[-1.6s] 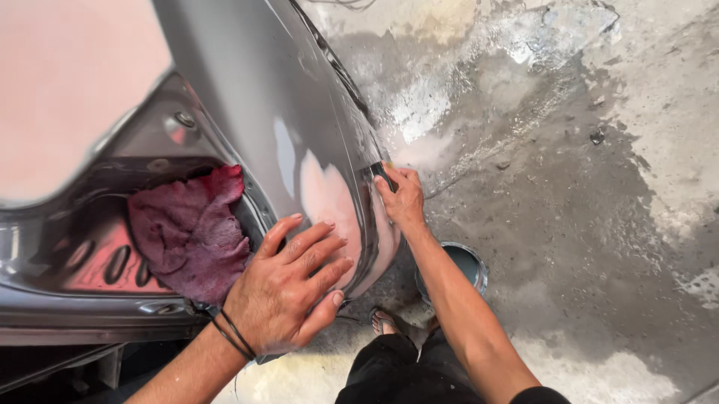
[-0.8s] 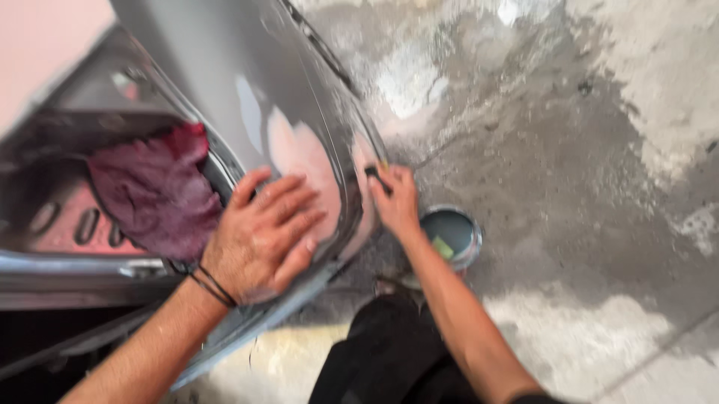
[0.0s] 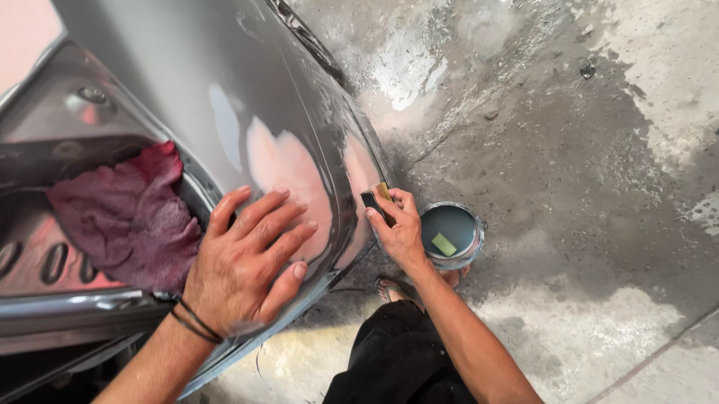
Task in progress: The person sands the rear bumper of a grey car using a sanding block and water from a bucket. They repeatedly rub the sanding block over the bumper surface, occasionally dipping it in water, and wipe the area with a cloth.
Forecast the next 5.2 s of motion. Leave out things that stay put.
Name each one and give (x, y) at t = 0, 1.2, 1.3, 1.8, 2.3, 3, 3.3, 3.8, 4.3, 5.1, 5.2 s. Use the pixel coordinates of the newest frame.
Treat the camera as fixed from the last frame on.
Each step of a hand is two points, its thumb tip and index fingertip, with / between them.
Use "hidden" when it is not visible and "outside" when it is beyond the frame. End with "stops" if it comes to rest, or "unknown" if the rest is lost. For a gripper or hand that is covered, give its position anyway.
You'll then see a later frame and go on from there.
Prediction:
black sanding block with sandpaper: (379, 203) (382, 192) (383, 218) (374, 239) (368, 249) (385, 205) (345, 275) (345, 277) (357, 259) (343, 278) (352, 266)
left hand: (300, 267)/(309, 228) (299, 256)/(315, 226) (301, 256)/(317, 225) (314, 249)/(326, 217) (313, 246)/(330, 212) (317, 243)/(333, 212) (314, 241)/(331, 213) (313, 234)/(330, 206) (317, 233)/(307, 221) (319, 230)/(309, 216) (319, 229)/(311, 215)
right hand: (368, 208)/(373, 188) (374, 202)/(386, 184) (371, 225)/(385, 210) (367, 238)/(385, 224) (363, 242)/(384, 228) (376, 205)/(391, 188) (342, 268)/(359, 257) (343, 267)/(360, 256) (351, 253)/(371, 242) (341, 267)/(359, 255) (346, 257)/(364, 246)

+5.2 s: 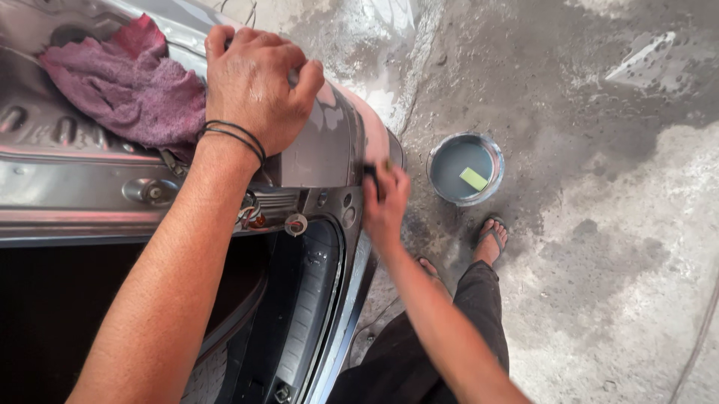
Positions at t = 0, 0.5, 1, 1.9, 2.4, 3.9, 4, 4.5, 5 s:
black sanding block with sandpaper: (375, 177) (381, 164) (389, 169) (385, 141) (376, 133) (337, 55) (338, 41) outside (501, 38)
left hand: (309, 64)/(299, 76) (308, 67)/(301, 78) (297, 65)/(296, 80) (305, 71)/(301, 75) (297, 87)/(299, 78) (285, 92)/(256, 51) (313, 67)/(274, 30) (432, 5)/(402, 52) (525, 56)/(507, 69)
right hand: (365, 170)/(377, 151) (371, 167)/(381, 150) (373, 187)/(383, 172) (378, 147)/(382, 131) (373, 134)/(373, 118) (315, 42)/(318, 64) (316, 25)/(323, 55) (408, 30)/(441, 32) (448, 67)/(451, 65)

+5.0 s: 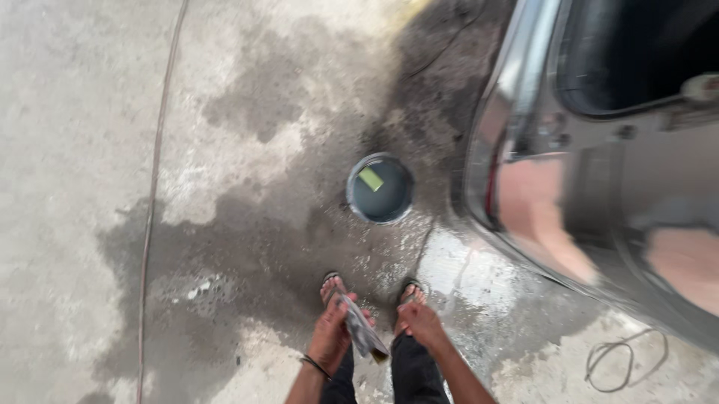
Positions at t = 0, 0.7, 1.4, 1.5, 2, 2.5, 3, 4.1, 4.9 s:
black sanding block with sandpaper: (362, 325) (373, 288) (359, 281) (354, 279) (417, 251) (523, 203) (519, 172) (520, 213) (502, 165)
blue-grey water bucket: (380, 189) (381, 190) (370, 236) stops
left hand: (341, 306)/(352, 297) (360, 274)/(357, 268) (350, 261)/(338, 257) (345, 262)/(337, 260) (457, 265)/(448, 252) (535, 199)/(517, 183) (539, 172)/(523, 163) (535, 213)/(521, 196) (513, 169)/(496, 161)
right hand: (401, 306)/(395, 308) (374, 231)/(372, 219) (375, 253)/(380, 256) (362, 251)/(365, 259) (447, 281)/(450, 291) (614, 247)/(617, 235) (667, 221)/(670, 209) (670, 215)/(673, 210) (657, 200)/(669, 197)

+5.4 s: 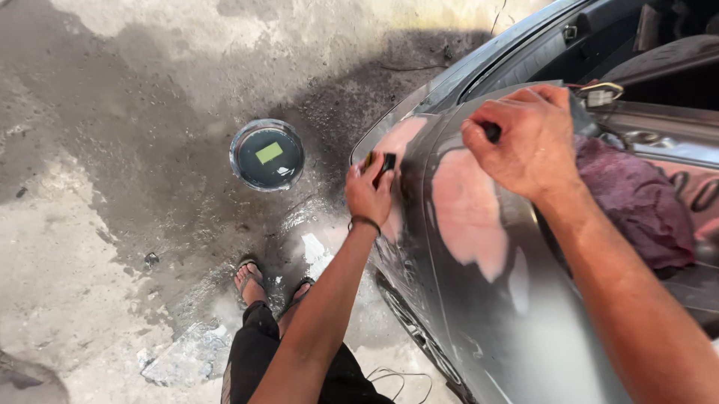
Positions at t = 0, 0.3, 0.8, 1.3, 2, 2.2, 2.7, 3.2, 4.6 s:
black sanding block with sandpaper: (382, 167) (389, 232) (392, 236) (388, 196) (393, 239) (390, 199) (392, 215) (388, 193) (390, 222)
left hand: (390, 176)/(379, 155) (401, 233)/(388, 213) (402, 235)/(390, 220) (399, 201)/(387, 185) (404, 246)/(391, 230) (396, 208)/(387, 192) (396, 223)/(388, 208) (392, 209)/(385, 193) (395, 219)/(382, 216)
right hand: (468, 127)/(478, 133) (471, 131)/(482, 137) (464, 108)/(477, 107) (470, 106)/(477, 103) (471, 110)/(483, 110) (474, 110)/(477, 110) (468, 112)/(474, 111) (473, 104)/(477, 105) (469, 107)/(475, 104)

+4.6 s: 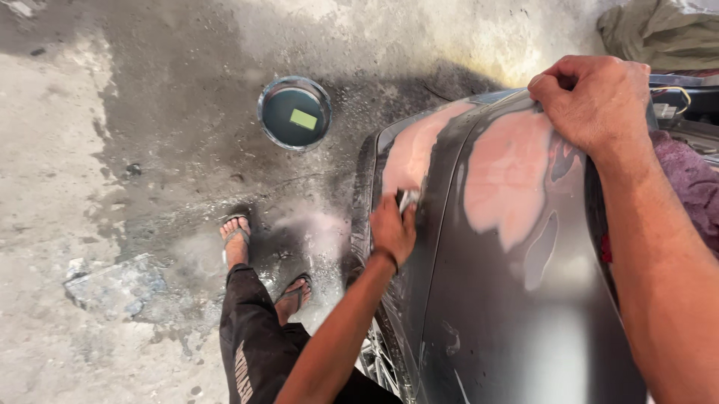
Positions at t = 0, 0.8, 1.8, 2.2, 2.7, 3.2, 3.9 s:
black sanding block with sandpaper: (404, 202) (406, 211) (416, 161) (409, 186) (417, 146) (430, 134) (409, 166)
left hand: (411, 200)/(399, 194) (415, 208)/(402, 199) (421, 173)/(411, 161) (415, 190)/(402, 180) (421, 155)/(411, 140) (431, 149)/(423, 133) (420, 171)/(411, 160)
right hand: (543, 83)/(546, 86) (544, 86)/(552, 89) (547, 85)/(550, 89) (543, 86)/(547, 91) (544, 90)/(548, 95) (535, 103)/(544, 113) (532, 104)/(537, 106)

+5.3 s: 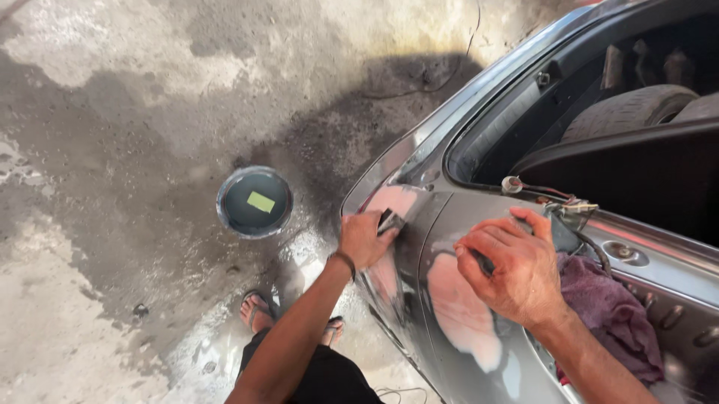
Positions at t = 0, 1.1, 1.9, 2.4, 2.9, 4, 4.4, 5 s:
black sanding block with sandpaper: (389, 222) (379, 199) (377, 241) (373, 232) (377, 254) (369, 231) (366, 223) (369, 251)
left hand: (396, 227)/(385, 219) (388, 213)/(376, 205) (390, 244)/(376, 230) (391, 237)/(377, 224) (390, 256)/(377, 244) (379, 242)/(365, 234) (379, 239)/(363, 225) (381, 257)/(367, 246)
right hand: (462, 251)/(464, 249) (465, 241)/(468, 239) (461, 235)/(467, 233) (457, 227)/(461, 222) (461, 217)/(464, 204) (463, 227)/(464, 218) (465, 225)/(463, 219) (464, 211)/(469, 208)

